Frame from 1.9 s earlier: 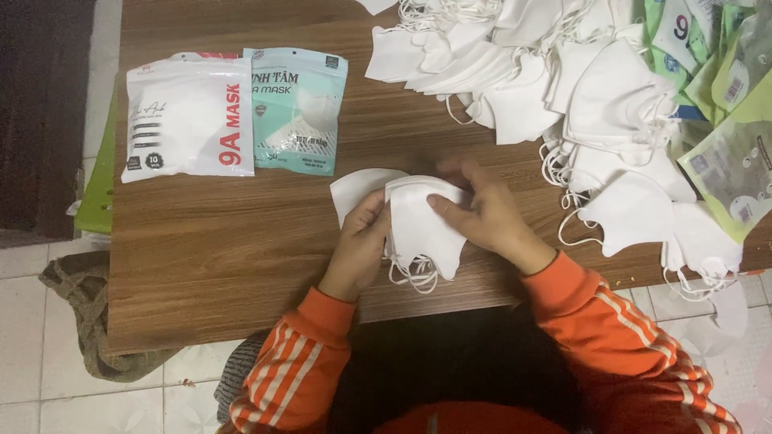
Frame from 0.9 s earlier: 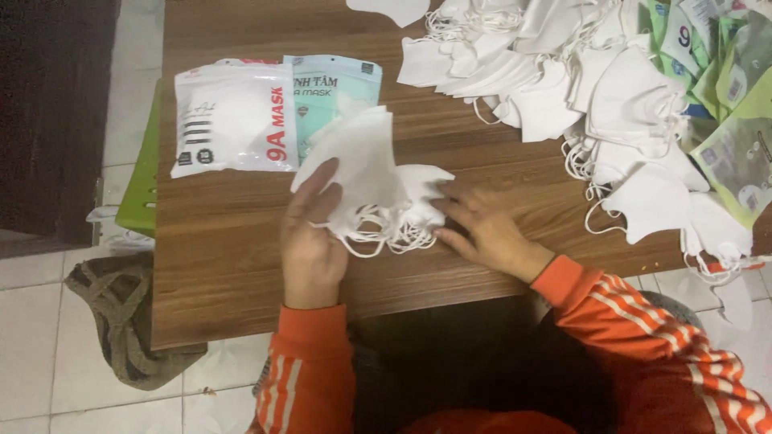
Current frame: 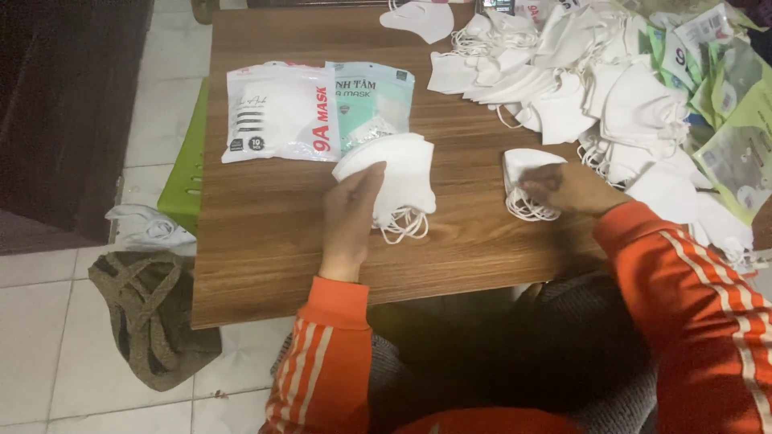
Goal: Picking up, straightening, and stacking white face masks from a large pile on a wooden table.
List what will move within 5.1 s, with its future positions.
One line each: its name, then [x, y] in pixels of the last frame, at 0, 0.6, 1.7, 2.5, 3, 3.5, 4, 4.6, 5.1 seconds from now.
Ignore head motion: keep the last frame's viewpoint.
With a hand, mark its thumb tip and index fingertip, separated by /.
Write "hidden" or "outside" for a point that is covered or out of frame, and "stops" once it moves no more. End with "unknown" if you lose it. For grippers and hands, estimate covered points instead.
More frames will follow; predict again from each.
stack of white face masks: [392, 178] [376, 192] [420, 217] [414, 203] [408, 203] [424, 221] [430, 224] [418, 209] [407, 204]
small stack of white face masks: [532, 181] [517, 230] stops
white face mask: hidden [472, 198] [435, 225] [415, 202] [409, 201] hidden hidden hidden hidden
white face mask: hidden hidden hidden [486, 198] [501, 195] [449, 228] [447, 231] [424, 209] [413, 204]
left hand: [380, 168]/[379, 163] [372, 174]/[366, 175] [423, 200]/[422, 205] [403, 180]/[402, 185] [401, 184]/[396, 187] [421, 199]/[430, 204] [432, 203]/[431, 212] [413, 190]/[418, 196] [396, 178]/[400, 182]
right hand: [525, 191]/[520, 180] [473, 201]/[483, 178] [444, 201]/[444, 193] [489, 202]/[488, 171] [497, 191]/[502, 169] [439, 227]/[450, 203] [437, 231]/[448, 206] [470, 188]/[473, 173] [491, 202]/[492, 165]

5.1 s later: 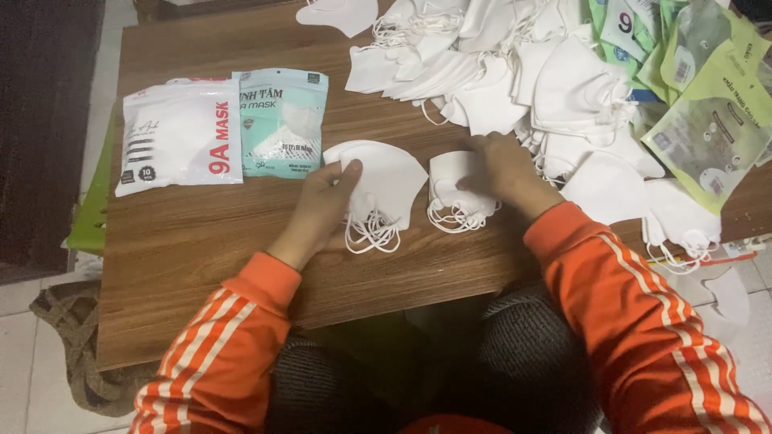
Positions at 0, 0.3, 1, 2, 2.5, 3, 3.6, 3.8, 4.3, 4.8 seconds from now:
stack of white face masks: [379, 187] [379, 186] [389, 194] [404, 204] [397, 197] [384, 191] [393, 201] [401, 209] stops
white face mask: [460, 182] [463, 182] [428, 203] [418, 209] [403, 198] [392, 189] hidden hidden hidden hidden
white face mask: hidden hidden hidden hidden [463, 185] [467, 181] [427, 211] [419, 215] [419, 213] [410, 208]
left hand: [365, 161]/[372, 166] [365, 159]/[369, 163] [385, 173]/[387, 176] [393, 182]/[401, 188] [378, 172]/[384, 175] [362, 168]/[367, 170] [388, 177]/[392, 181] [394, 181]/[402, 183] [400, 193]/[404, 193] [392, 179]/[393, 184]
right hand: [466, 184]/[464, 148] [477, 161]/[474, 149] [436, 173]/[437, 168] [424, 179]/[422, 177] [457, 187]/[460, 152] [480, 151]/[474, 140] [432, 179]/[429, 168] [421, 181]/[420, 176] [416, 182]/[417, 176] [428, 168]/[423, 167]

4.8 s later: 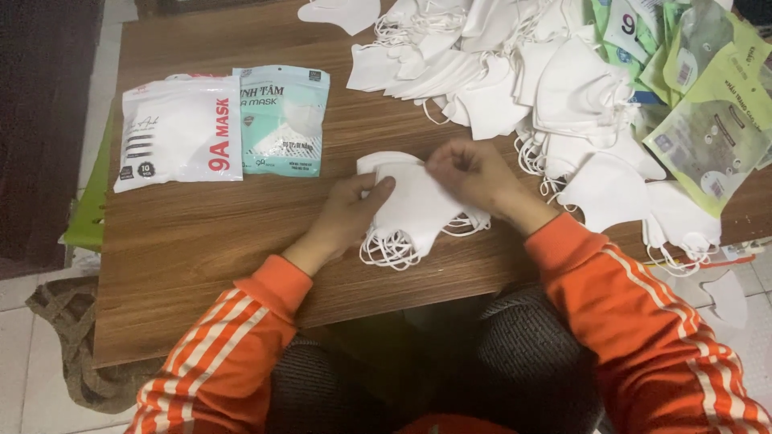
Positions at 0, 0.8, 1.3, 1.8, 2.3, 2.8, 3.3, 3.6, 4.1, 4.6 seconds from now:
stack of white face masks: [404, 205] [396, 195] [391, 192] [390, 201] [407, 213] [412, 216] [411, 215] [399, 200] [396, 198] [391, 196]
white face mask: [413, 207] [402, 195] [397, 191] hidden hidden hidden hidden hidden hidden hidden
white face mask: hidden [472, 195] [475, 179] [444, 212] [429, 218] [429, 222] [426, 223] [406, 203] [403, 200] [397, 197]
white face mask: hidden hidden hidden hidden hidden hidden hidden [473, 191] [475, 191] [474, 156]
left hand: [395, 178]/[395, 183] [380, 170]/[383, 172] [373, 168]/[377, 169] [391, 178]/[393, 181] [403, 187]/[414, 190] [410, 207]/[418, 202] [413, 195]/[414, 195] [391, 177]/[389, 179] [389, 174]/[385, 177] [383, 172]/[380, 173]
right hand: [431, 167]/[426, 166] [459, 191]/[468, 166] [478, 151]/[477, 139] [445, 182]/[439, 177] [424, 193]/[423, 192] [425, 195]/[420, 191] [421, 200]/[418, 196] [470, 162]/[470, 154] [477, 187]/[476, 162] [495, 130]/[500, 120]

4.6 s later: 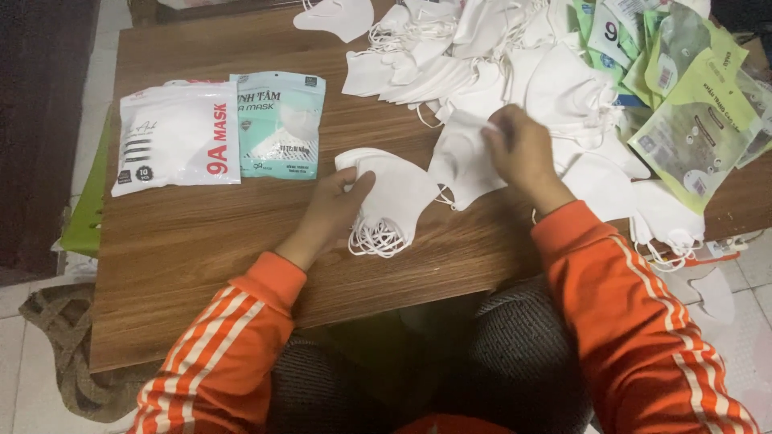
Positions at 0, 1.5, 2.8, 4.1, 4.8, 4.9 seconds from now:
stack of white face masks: [387, 195] [400, 206] [396, 197] [407, 208] [353, 162] [354, 163]
white face mask: [467, 157] [417, 208] [403, 197] hidden hidden hidden
white face mask: hidden [455, 150] [485, 145] [421, 213] hidden hidden
left hand: [379, 171]/[376, 174] [393, 183]/[395, 185] [379, 171]/[378, 175] [404, 189]/[402, 185] [310, 140]/[280, 103] [311, 143]/[316, 114]
right hand: [487, 131]/[492, 122] [419, 180]/[416, 177] [489, 138]/[494, 125] [421, 181]/[421, 180] [369, 229]/[373, 200] [378, 235]/[379, 213]

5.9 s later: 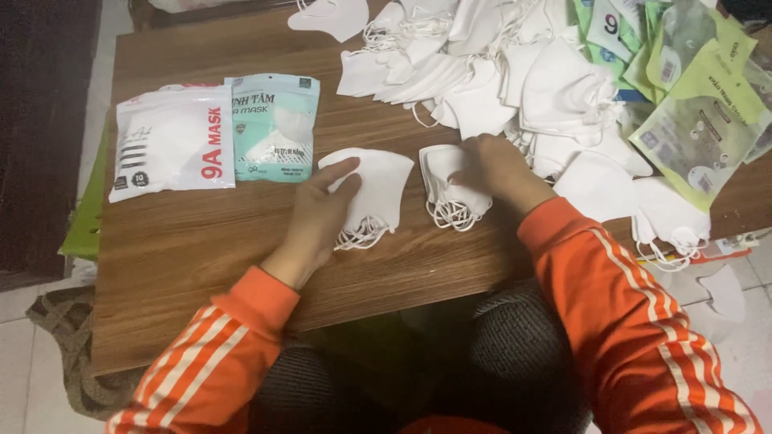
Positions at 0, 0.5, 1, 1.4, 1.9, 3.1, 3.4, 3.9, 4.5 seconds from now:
stack of white face masks: [369, 193] [364, 194] [376, 215] [378, 211] [378, 213] [386, 221] [388, 221] [389, 221] [379, 211]
white face mask: [455, 177] [455, 179] [409, 225] [386, 212] [385, 212] hidden hidden hidden hidden
white face mask: hidden hidden hidden [452, 181] [453, 179] [415, 226] [413, 226] [410, 226] [386, 211]
left hand: [359, 179]/[359, 160] [350, 179]/[352, 166] [395, 200]/[395, 190] [366, 186]/[370, 185] [363, 186]/[366, 186] [379, 194]/[385, 195] [383, 197]/[389, 197] [388, 197]/[393, 196] [360, 184]/[364, 183]
right hand: [452, 183]/[460, 152] [466, 154]/[463, 143] [408, 202]/[405, 190] [454, 161]/[455, 148] [463, 180]/[458, 150] [408, 195]/[409, 193] [406, 195]/[405, 191] [405, 195]/[405, 191] [460, 180]/[458, 154]

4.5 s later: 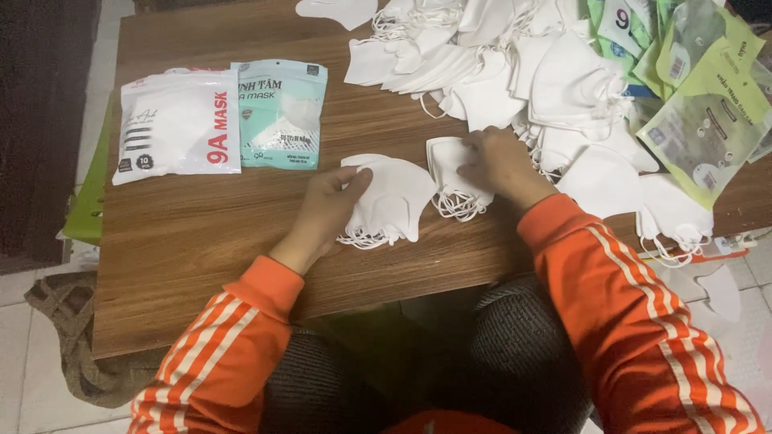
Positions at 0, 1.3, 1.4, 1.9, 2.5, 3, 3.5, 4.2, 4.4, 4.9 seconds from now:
white face mask: [460, 169] [414, 213] [414, 214] [412, 213] [390, 194] [393, 197] [393, 196] [383, 194] hidden hidden
white face mask: hidden hidden hidden hidden [462, 168] [462, 168] [462, 168] [452, 204] [419, 212] [412, 210]
left hand: [368, 170]/[371, 170] [382, 178]/[388, 177] [380, 177]/[388, 177] [392, 180]/[398, 179] [367, 165]/[371, 162] [370, 169]/[374, 166] [371, 168]/[373, 166] [366, 170]/[369, 171] [377, 173]/[381, 174] [377, 171]/[387, 177]
right hand: [466, 171]/[464, 145] [409, 190]/[410, 184] [409, 189]/[410, 183] [406, 192]/[407, 185] [471, 169]/[468, 141] [468, 175]/[468, 150] [471, 171]/[469, 138] [452, 171]/[444, 166] [418, 180]/[415, 175] [408, 182]/[410, 180]

